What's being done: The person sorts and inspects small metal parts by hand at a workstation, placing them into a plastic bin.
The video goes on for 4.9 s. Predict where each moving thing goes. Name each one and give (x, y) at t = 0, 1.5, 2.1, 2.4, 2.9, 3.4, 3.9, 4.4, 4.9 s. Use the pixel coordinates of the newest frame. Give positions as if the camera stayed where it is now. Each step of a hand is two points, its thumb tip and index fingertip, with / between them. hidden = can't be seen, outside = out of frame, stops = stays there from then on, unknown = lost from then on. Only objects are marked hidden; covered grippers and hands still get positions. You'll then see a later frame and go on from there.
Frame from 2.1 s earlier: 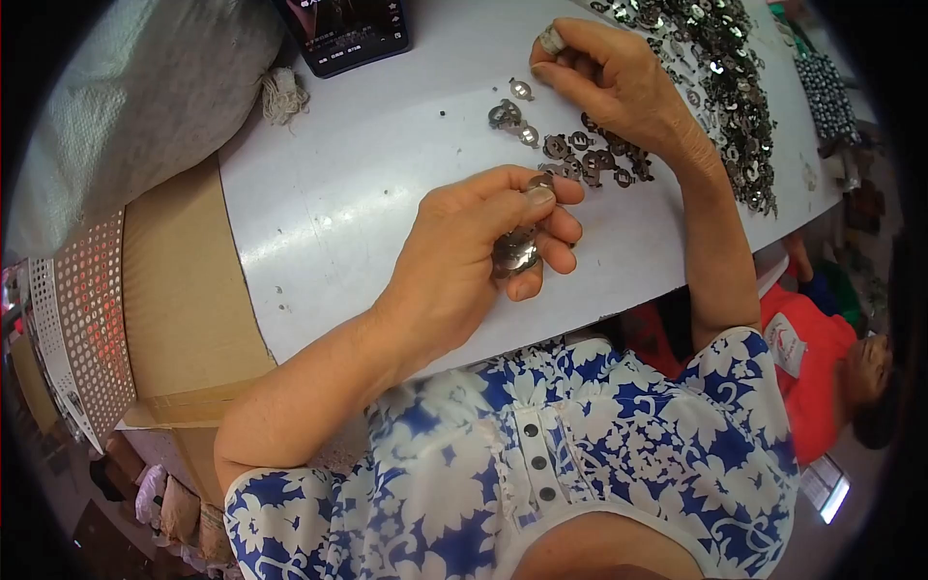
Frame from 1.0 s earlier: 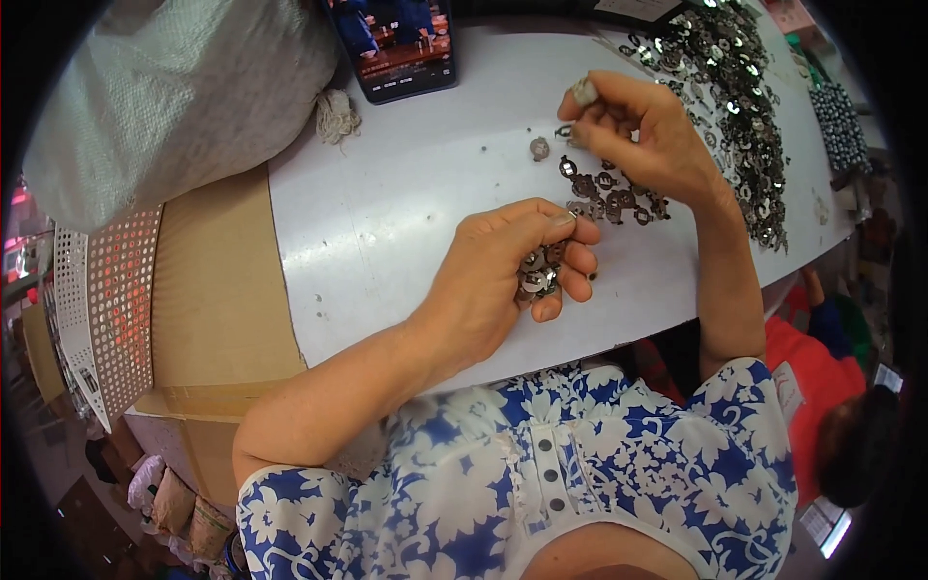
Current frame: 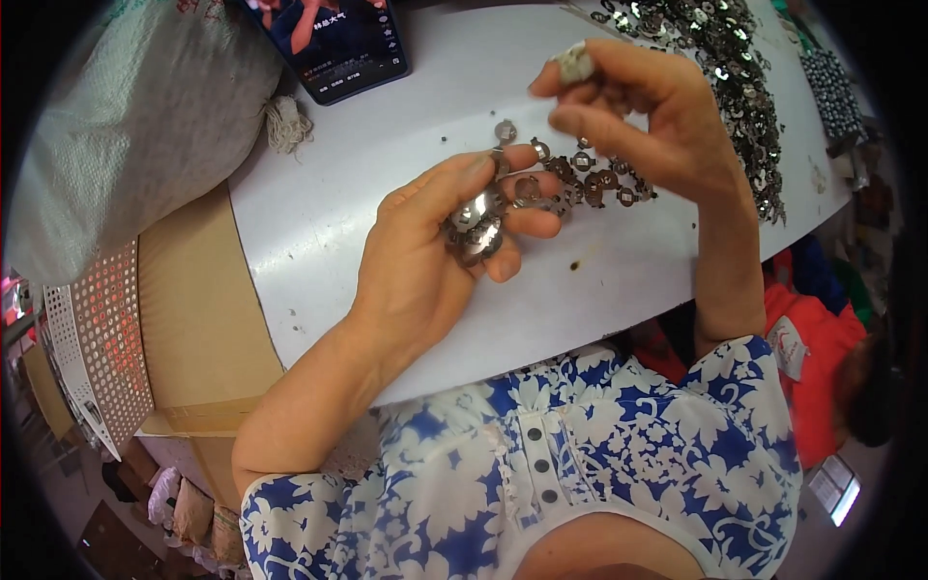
handful of small metal discs: (477, 225) (497, 242) (493, 236) (488, 237) (492, 246) (487, 226) (493, 233) (494, 240) (498, 240)
slotted metal disc: (505, 132) (505, 132) (517, 134) (524, 177) hidden hidden hidden hidden hidden
left hand: (470, 157)/(520, 157) (506, 169)/(547, 188) (502, 166)/(543, 189) (492, 165)/(524, 176) (519, 186)/(541, 185) (475, 149)/(529, 179) (497, 164)/(535, 191) (514, 167)/(534, 177) (518, 180)/(535, 187)
right hand: (562, 132)/(553, 107) (542, 123)/(529, 97) (540, 136)/(541, 125) (544, 165)/(541, 151) (558, 140)/(564, 122) (581, 172)/(584, 142) (583, 156)/(578, 143) (568, 171)/(556, 154) (566, 191)/(560, 171)

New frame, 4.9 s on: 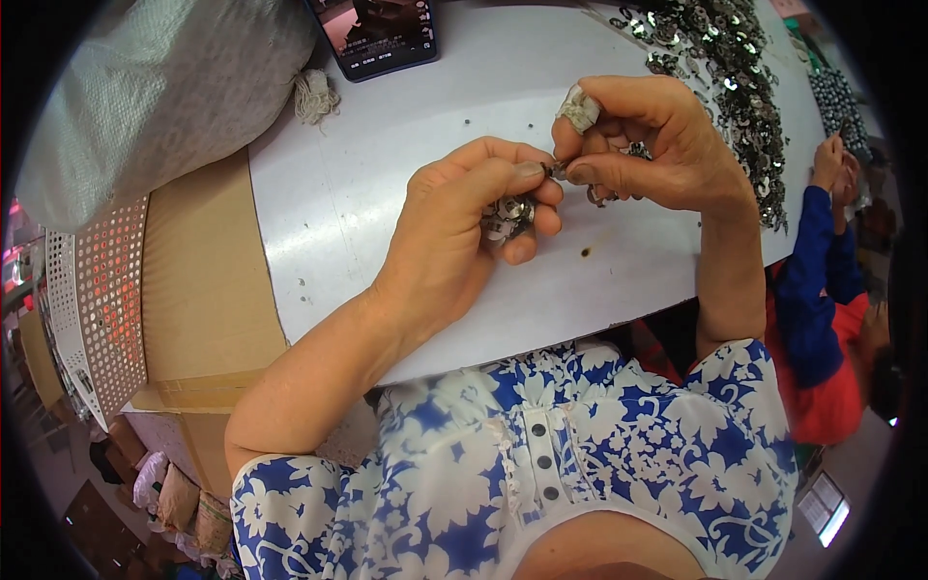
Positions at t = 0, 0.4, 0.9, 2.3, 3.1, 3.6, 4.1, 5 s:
handful of small metal discs: (508, 217) (514, 225) (524, 245) hidden hidden hidden hidden hidden
small cluster of metal discs: (604, 174) (604, 174) (604, 174) (604, 174) (604, 174) (604, 174) (604, 174) (558, 139)
left hand: (529, 160)/(545, 169) (543, 170)/(552, 177) (552, 175)/(556, 191) unknown
right hand: (575, 175)/(569, 156) (572, 177)/(566, 149) (587, 193)/(571, 164) outside/(655, 1) (599, 11)/(612, 11) (541, 52)/(539, 62) (508, 74)/(512, 81) (552, 156)/(560, 130)

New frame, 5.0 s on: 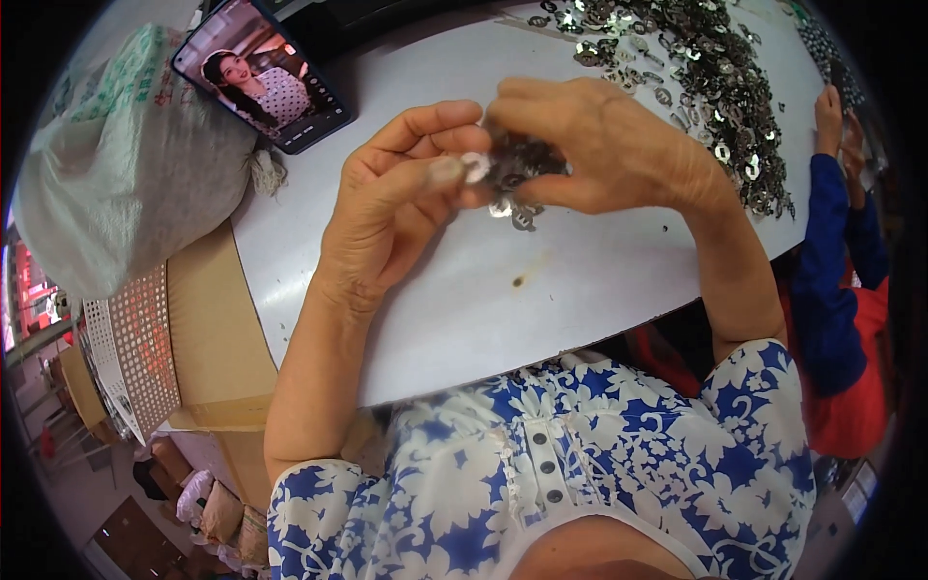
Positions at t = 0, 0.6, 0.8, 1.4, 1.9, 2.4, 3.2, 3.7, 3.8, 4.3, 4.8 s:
handful of small metal discs: hidden hidden hidden hidden hidden (499, 158) (460, 195) hidden hidden hidden (446, 325)
small cluster of metal discs: (518, 167) (562, 196) (562, 196) (562, 196) (562, 196) (562, 196) (562, 196) (562, 196) (562, 196) hidden hidden
left hand: (458, 171)/(475, 116) (451, 143)/(474, 149) (508, 190)/(494, 169) (504, 174)/(516, 144) (496, 149)/(498, 151) (452, 116)/(526, 128) (505, 145)/(511, 160) (493, 199)/(480, 211) (503, 263)/(479, 262) (499, 304)/(489, 302) (418, 261)/(473, 285)
right hand: (523, 180)/(529, 152) (521, 141)/(525, 133) (526, 144)/(516, 130) (582, 122)/(599, 103) (535, 139)/(548, 126) (643, 156)/(658, 134) (583, 133)/(583, 130) (540, 224)/(537, 197) (538, 210)/(534, 179) (583, 250)/(570, 214) (545, 243)/(545, 236)

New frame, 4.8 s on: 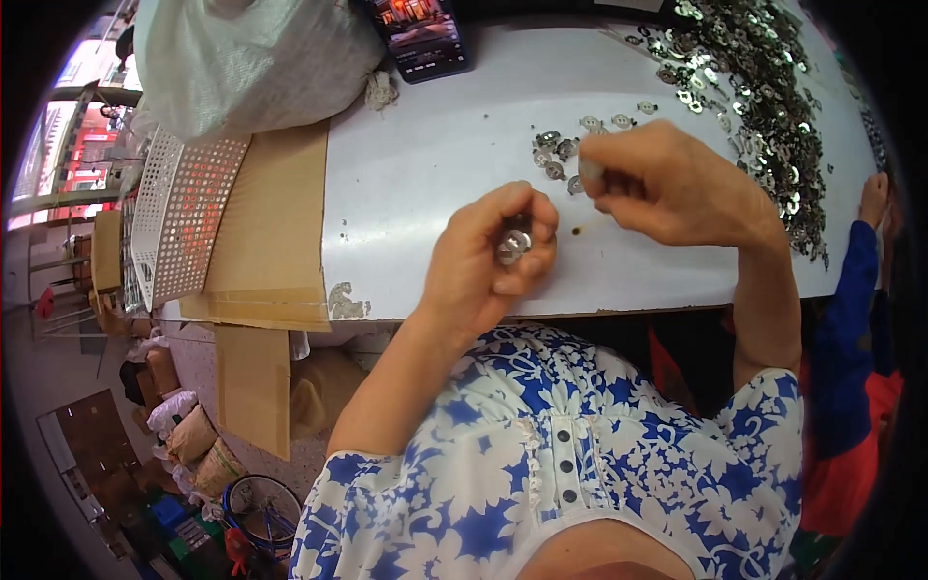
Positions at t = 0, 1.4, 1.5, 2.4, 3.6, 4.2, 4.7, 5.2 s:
handful of small metal discs: (513, 246) (522, 222) (521, 230) (526, 236) (516, 259) (522, 250) (523, 254) (528, 263)
left hand: (508, 181)/(548, 218) (493, 176)/(555, 170) (501, 191)/(546, 183) (520, 202)/(548, 185) (515, 210)/(534, 215) (511, 205)/(546, 191) (519, 207)/(549, 200) (535, 213)/(565, 213)
right hand: (615, 200)/(617, 194) (575, 148)/(558, 111) (566, 165)/(553, 125) (574, 201)/(561, 170) (571, 147)/(575, 140) (594, 137)/(592, 121) (585, 156)/(590, 146) (613, 173)/(627, 148)

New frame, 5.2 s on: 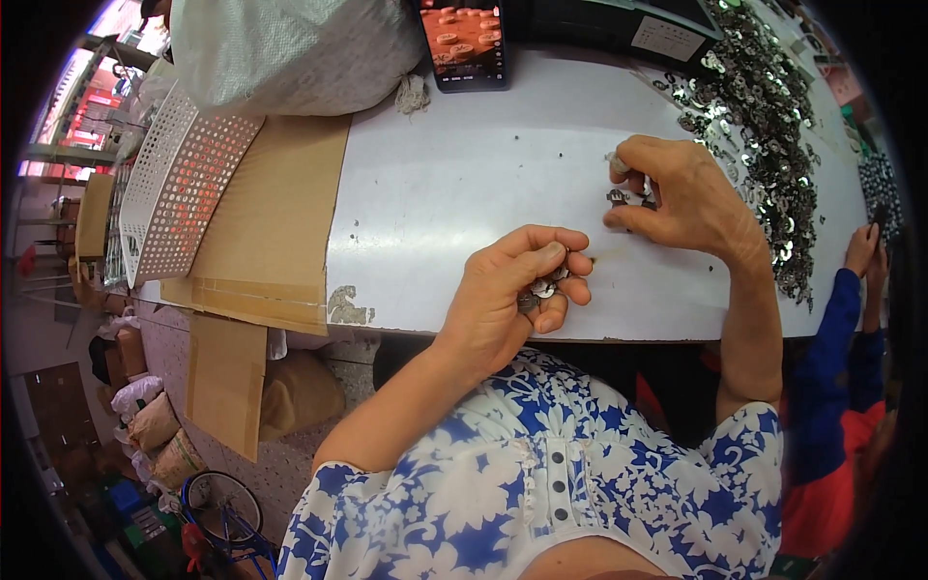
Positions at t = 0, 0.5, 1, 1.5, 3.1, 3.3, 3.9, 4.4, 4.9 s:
handful of small metal discs: (541, 289) (548, 281) (536, 291) (540, 284) (545, 265) (544, 265) (545, 266) (534, 270) (541, 278)
left hand: (554, 242)/(580, 245) (555, 232)/(580, 235) (548, 241)/(561, 260) (545, 228)/(578, 245) (533, 214)/(574, 214) (531, 220)/(573, 214) (536, 221)/(572, 214) (509, 207)/(563, 232) (553, 227)/(578, 224)
right hand: (626, 211)/(642, 189) (596, 209)/(589, 199) (635, 192)/(636, 177) (607, 203)/(609, 194) (596, 227)/(588, 213) (579, 191)/(565, 175) (599, 201)/(589, 186) (609, 219)/(611, 194) (602, 219)/(590, 180)

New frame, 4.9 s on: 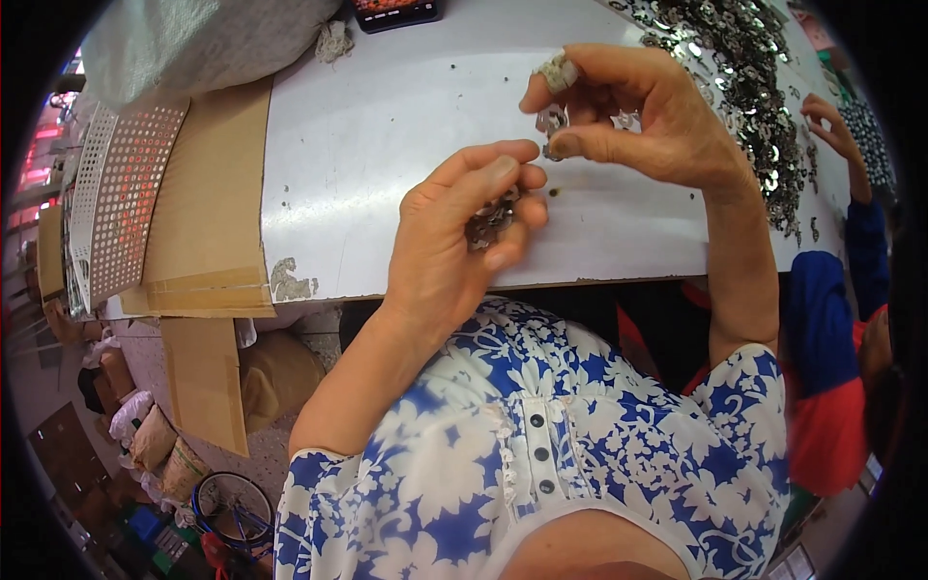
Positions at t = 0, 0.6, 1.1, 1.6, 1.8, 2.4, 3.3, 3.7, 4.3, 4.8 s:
handful of small metal discs: (490, 220) (492, 223) (470, 213) (456, 207) (467, 215) (478, 208) (495, 197) (494, 205) (500, 196) (506, 188)
interlocked metal discs: (552, 133) (538, 161) (499, 156) (485, 147) (496, 155) hidden hidden hidden hidden hidden
left hand: (497, 159)/(528, 154) (508, 168)/(516, 170) (457, 156)/(486, 157) (444, 147)/(466, 158) (462, 145)/(478, 171) (481, 152)/(472, 178) (484, 132)/(517, 149) (497, 149)/(512, 161) (430, 113)/(552, 123) (411, 112)/(547, 126)
right hand: (556, 144)/(537, 101) (551, 177)/(533, 150) (523, 164)/(510, 149) (546, 181)/(553, 163) (554, 186)/(567, 175) (541, 189)/(556, 179) (517, 151)/(489, 110) (571, 141)/(574, 115) (578, 131)/(589, 121) (569, 104)/(562, 86)

